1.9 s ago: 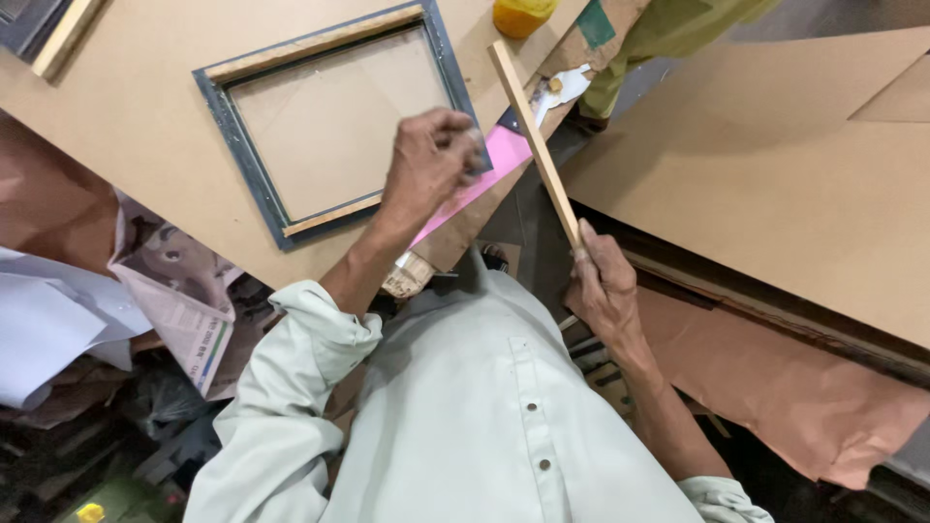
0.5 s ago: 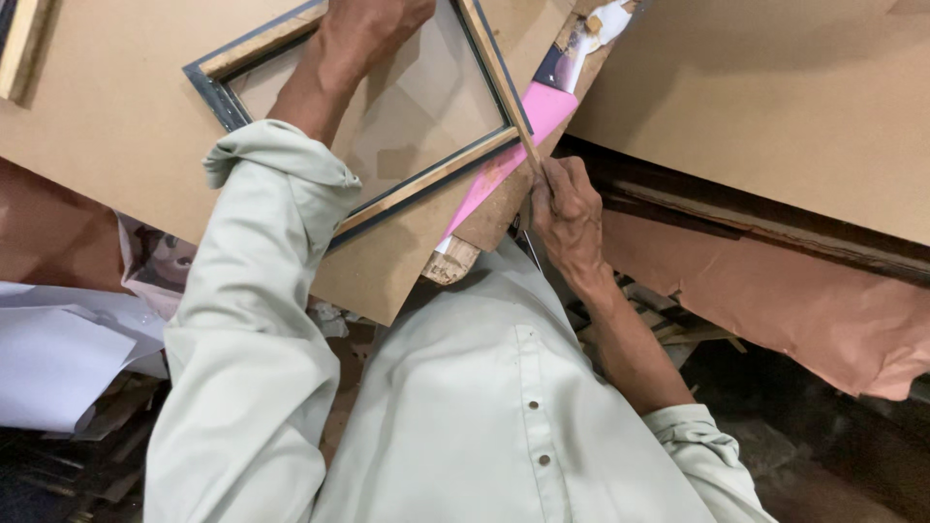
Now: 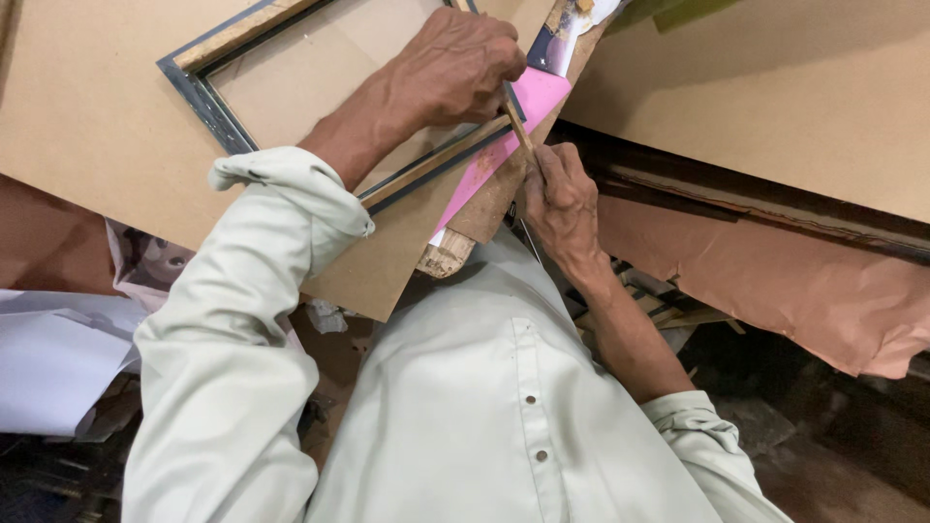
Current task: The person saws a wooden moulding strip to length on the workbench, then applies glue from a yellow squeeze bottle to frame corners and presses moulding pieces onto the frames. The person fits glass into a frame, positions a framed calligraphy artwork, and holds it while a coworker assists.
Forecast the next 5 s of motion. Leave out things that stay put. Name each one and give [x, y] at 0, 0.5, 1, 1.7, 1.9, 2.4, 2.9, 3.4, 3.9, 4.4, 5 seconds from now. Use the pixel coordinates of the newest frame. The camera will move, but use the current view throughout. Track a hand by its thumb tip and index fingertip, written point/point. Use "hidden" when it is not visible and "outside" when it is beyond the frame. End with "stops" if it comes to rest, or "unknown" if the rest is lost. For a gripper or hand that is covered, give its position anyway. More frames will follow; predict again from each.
long wooden moulding strip: [501, 90] [502, 89] [513, 82] outside outside [42, 293] [185, 420] [129, 295] [73, 214] [298, 338] [283, 306]
dark picture frame with glass and wooden strips: [334, 80] [334, 80] [334, 80] [334, 80] [334, 80] [334, 80] [334, 80] [321, 92] [237, 105] [237, 105] [245, 96]
left hand: [489, 82]/[498, 77] [509, 98]/[516, 70] [525, 85]/[530, 69] [162, 19]/[171, 45] [84, 153]/[101, 142] [263, 387]/[268, 364] [340, 451]/[344, 435] [300, 415]/[304, 396] [328, 398]/[333, 392] [440, 390]/[439, 378] [399, 393]/[398, 389]
right hand: [536, 169]/[535, 149] [536, 170]/[532, 143] [551, 169]/[550, 146] [612, 69]/[664, 8] outside outside outside [455, 131]/outside outside [280, 30]/[225, 9] [384, 119]/[331, 127]

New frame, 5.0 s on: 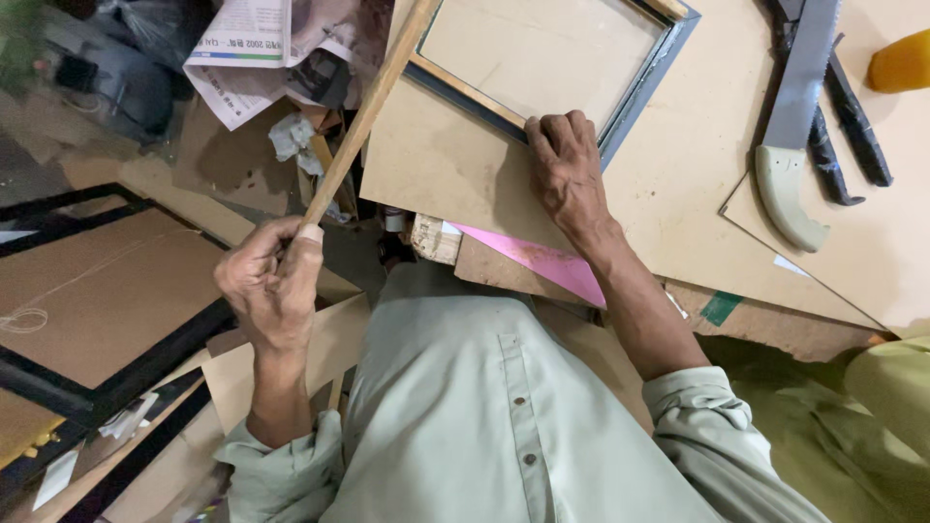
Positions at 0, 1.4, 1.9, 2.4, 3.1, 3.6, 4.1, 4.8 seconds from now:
long wooden moulding strip: [375, 99] [520, 66] [679, 220] [540, 187] [654, 227] [632, 218] [680, 232] [683, 231]
dark picture frame with glass and wooden strips: [545, 44] [519, 85] stops
hand saw with pale handle: [798, 94] [798, 94] [798, 94] [737, 186] [662, 299] [642, 293] [640, 296] [654, 282]
left hand: [308, 233]/[307, 232] [435, 182]/[418, 169] [580, 224]/[560, 223] [466, 216]/[447, 228] [640, 218]/[627, 219] [646, 213]/[626, 212] [652, 216]/[640, 215] [649, 218]/[633, 217]

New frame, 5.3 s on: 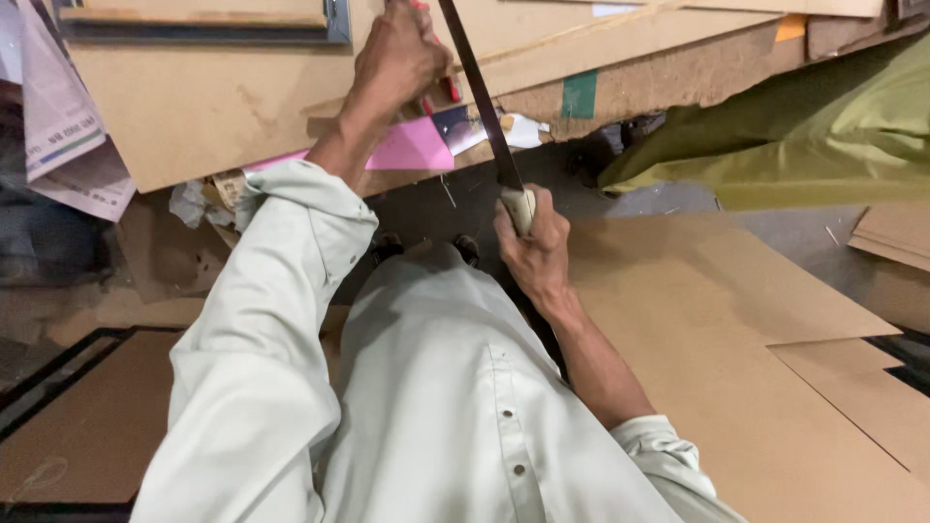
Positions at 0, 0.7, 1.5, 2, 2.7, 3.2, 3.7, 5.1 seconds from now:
long wooden moulding strip: [509, 52] [527, 39] [520, 51] [465, 58] [474, 13] [495, 42] [523, 33] hidden
hand saw with pale handle: [478, 87] [521, 88] [495, 101] [433, 20] [431, 23] [506, 225] [472, 65] hidden
left hand: [434, 54]/[422, 56] [439, 57]/[445, 52] [464, 77]/[448, 71] [431, 83]/[424, 79] [428, 60]/[415, 60] [432, 77]/[426, 77] [439, 65]/[427, 60] [412, 297]/[386, 264]
right hand: [501, 211]/[518, 195] [519, 210]/[536, 198] [502, 219]/[515, 207] [485, 233]/[504, 218] [481, 233]/[499, 226] [504, 266]/[513, 245] [498, 218]/[516, 208] [653, 234]/[674, 235]

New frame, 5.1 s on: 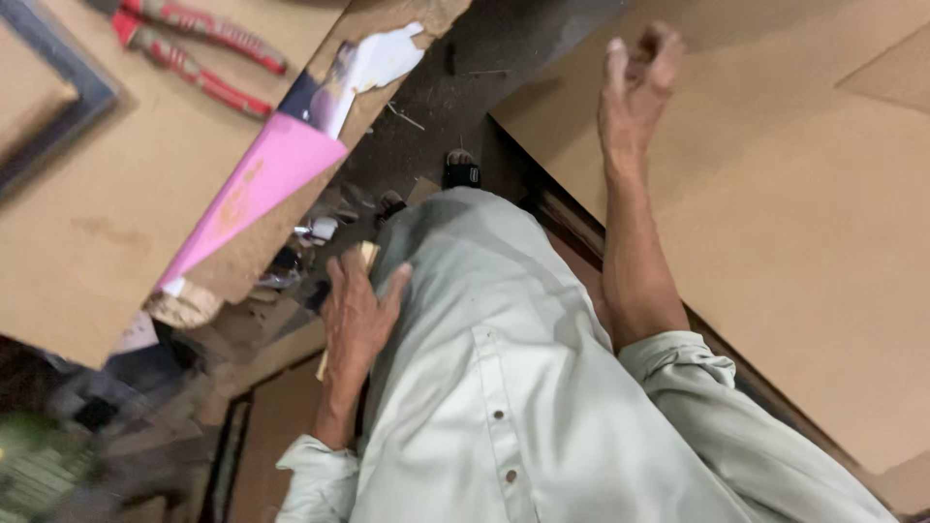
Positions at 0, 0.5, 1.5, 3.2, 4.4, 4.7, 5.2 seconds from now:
long wooden moulding strip: hidden [444, 44] [499, 125] [609, 259] [644, 204] [825, 39] [643, 46]
short wooden moulding piece: [346, 308] hidden hidden [528, 121] [456, 123] [524, 39] [429, 103]
left hand: [404, 274]/[364, 257] [373, 255]/[343, 234] [406, 254]/[384, 242] [604, 91]/[599, 69] [561, 72]/[560, 43] [620, 30]/outside [491, 52]/outside
right hand: [619, 47]/[645, 30] [439, 125]/[443, 111] [464, 191]/[473, 173] [577, 330]/[598, 295] [584, 224]/[572, 168] [818, 38]/[832, 18] [545, 226]/[545, 182]

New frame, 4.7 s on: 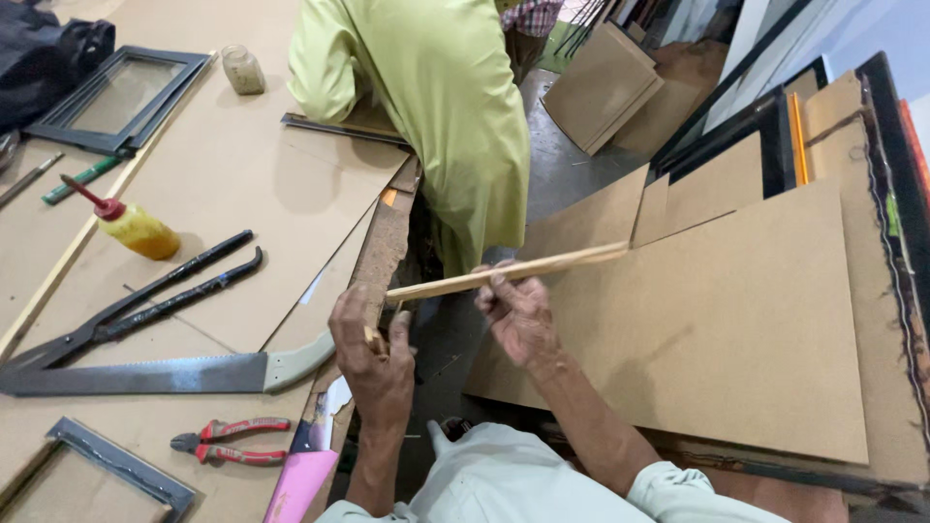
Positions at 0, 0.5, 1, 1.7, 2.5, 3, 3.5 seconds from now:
long wooden moulding strip: [509, 272] [436, 316] [384, 278] [358, 291] [203, 257] [214, 265] [196, 259]
short wooden moulding piece: [373, 340] [366, 390] [353, 397] [363, 382] [204, 273] [209, 281] [185, 278]
left hand: [406, 319]/[364, 308] [384, 352]/[339, 331] [334, 346]/[330, 352] [332, 354]/[338, 335] [211, 275]/[202, 254] [225, 286]/[214, 275] [204, 282]/[196, 270]
right hand: [500, 274]/[501, 267] [457, 413]/[446, 392] [416, 351]/[402, 320] [414, 362]/[395, 337] [249, 297]/[219, 284] [257, 308]/[240, 304] [247, 322]/[223, 310]

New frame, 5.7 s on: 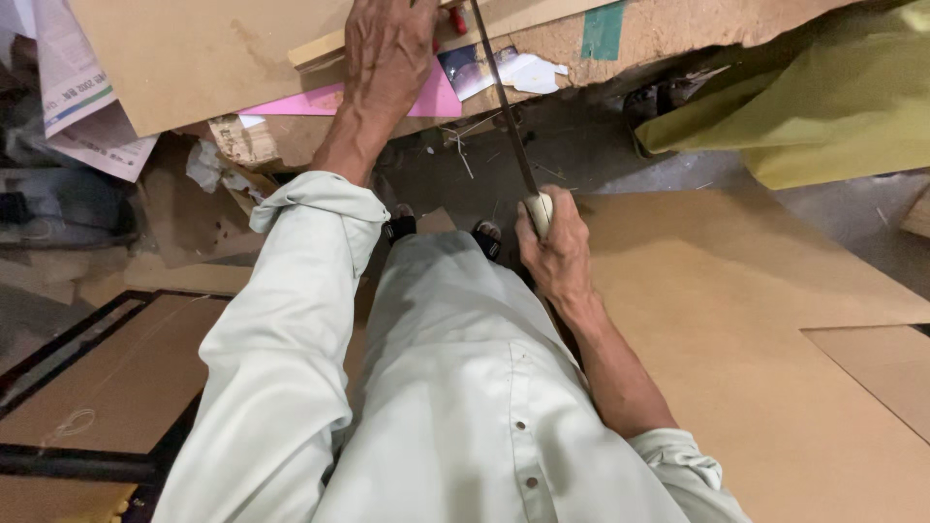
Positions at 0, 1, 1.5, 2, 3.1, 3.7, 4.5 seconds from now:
long wooden moulding strip: hidden [459, 5] [458, 2] [457, 0] [396, 21] [457, 43] outside
short wooden moulding piece: hidden [362, 54] [362, 53] [362, 52] [358, 54] [438, 55] outside
hand saw with pale handle: [503, 94] [510, 33] [531, 112] [517, 38] [540, 30] outside outside
right hand: [524, 213]/[540, 193] [519, 155]/[540, 146] [531, 184]/[547, 169] [520, 151]/[538, 133] [549, 181]/[569, 175] [488, 38]/outside outside

